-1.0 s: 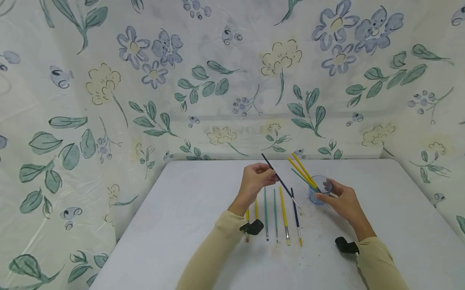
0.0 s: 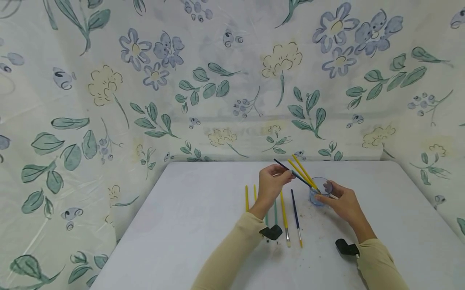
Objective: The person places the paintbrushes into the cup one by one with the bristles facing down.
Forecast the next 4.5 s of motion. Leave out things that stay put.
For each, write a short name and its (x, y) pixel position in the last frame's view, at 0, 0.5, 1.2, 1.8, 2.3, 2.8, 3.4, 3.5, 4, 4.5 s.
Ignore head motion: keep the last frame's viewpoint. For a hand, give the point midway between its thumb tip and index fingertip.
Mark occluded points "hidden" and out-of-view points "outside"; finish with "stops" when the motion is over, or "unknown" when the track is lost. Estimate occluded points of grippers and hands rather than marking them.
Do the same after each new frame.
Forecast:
dark navy paintbrush: (296, 176) (300, 178) (307, 185) stops
thick yellow paintbrush: (247, 204) (247, 204) (247, 204) (247, 204) (247, 204) (251, 213) (249, 215) (248, 216) (248, 214) (255, 204)
left hand: (277, 171) (281, 172) (286, 183) (255, 184) (234, 194) (235, 201) (236, 200) (237, 200) (236, 200) (240, 188)

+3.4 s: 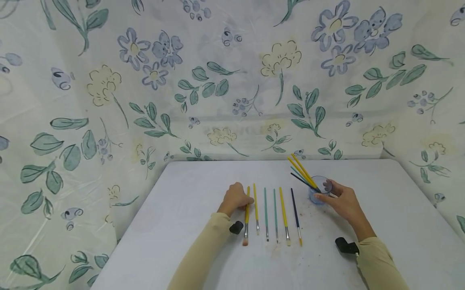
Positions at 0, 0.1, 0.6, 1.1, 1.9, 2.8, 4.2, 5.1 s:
thick yellow paintbrush: (247, 214) (246, 215) (245, 214) (253, 204) (268, 190) (288, 174) (302, 176) (303, 180)
left hand: (236, 199) (236, 199) (236, 199) (240, 187) (248, 176) (268, 166) (284, 171) (253, 164)

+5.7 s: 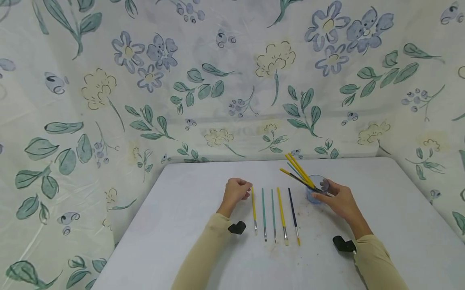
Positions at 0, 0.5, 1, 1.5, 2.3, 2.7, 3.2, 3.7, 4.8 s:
thin yellow paintbrush: (254, 209) (254, 208) (253, 209) (252, 211) (258, 201) (262, 192) (274, 184) (284, 179) (297, 176)
left hand: (239, 184) (239, 194) (241, 200) (240, 201) (245, 187) (248, 180) (256, 174) (265, 172) (278, 172)

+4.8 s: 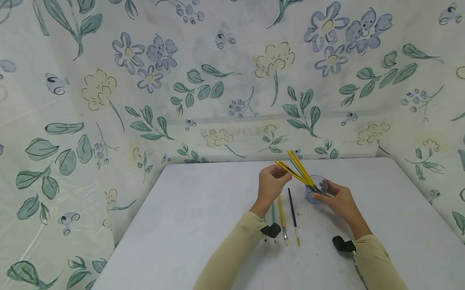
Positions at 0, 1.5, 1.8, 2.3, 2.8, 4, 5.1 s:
teal paintbrush with dark bristles: (264, 215) (264, 215) (264, 215) (261, 215) (260, 217) (268, 202) (282, 183)
left hand: (278, 172) (252, 194) (251, 198) (252, 201) (252, 203) (252, 187) (261, 174)

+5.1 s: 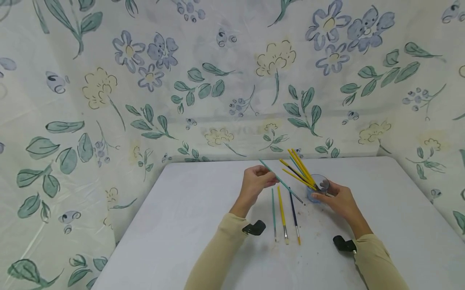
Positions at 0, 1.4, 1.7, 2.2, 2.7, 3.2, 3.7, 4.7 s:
teal paintbrush with dark bristles: (283, 182) (295, 174) (297, 175) (300, 177) (302, 178) (304, 180) stops
left hand: (262, 173) (276, 169) (279, 171) (281, 172) (284, 174) (286, 175) (283, 180) (259, 197)

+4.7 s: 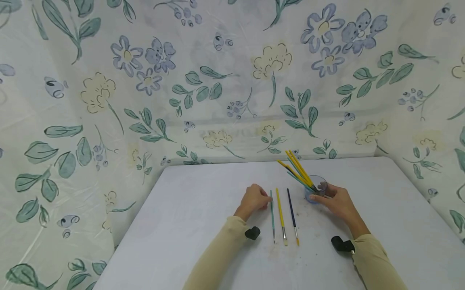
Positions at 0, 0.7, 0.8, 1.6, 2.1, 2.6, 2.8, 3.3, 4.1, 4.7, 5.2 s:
thin teal paintbrush: (272, 217) (270, 217) (269, 218) (266, 215) (271, 207) (277, 196) (278, 192) (284, 182) (292, 176) (297, 177) (300, 179)
left hand: (257, 199) (260, 206) (261, 206) (257, 203) (259, 193) (260, 186) (262, 183) (267, 178) (273, 172) (279, 173) (282, 174)

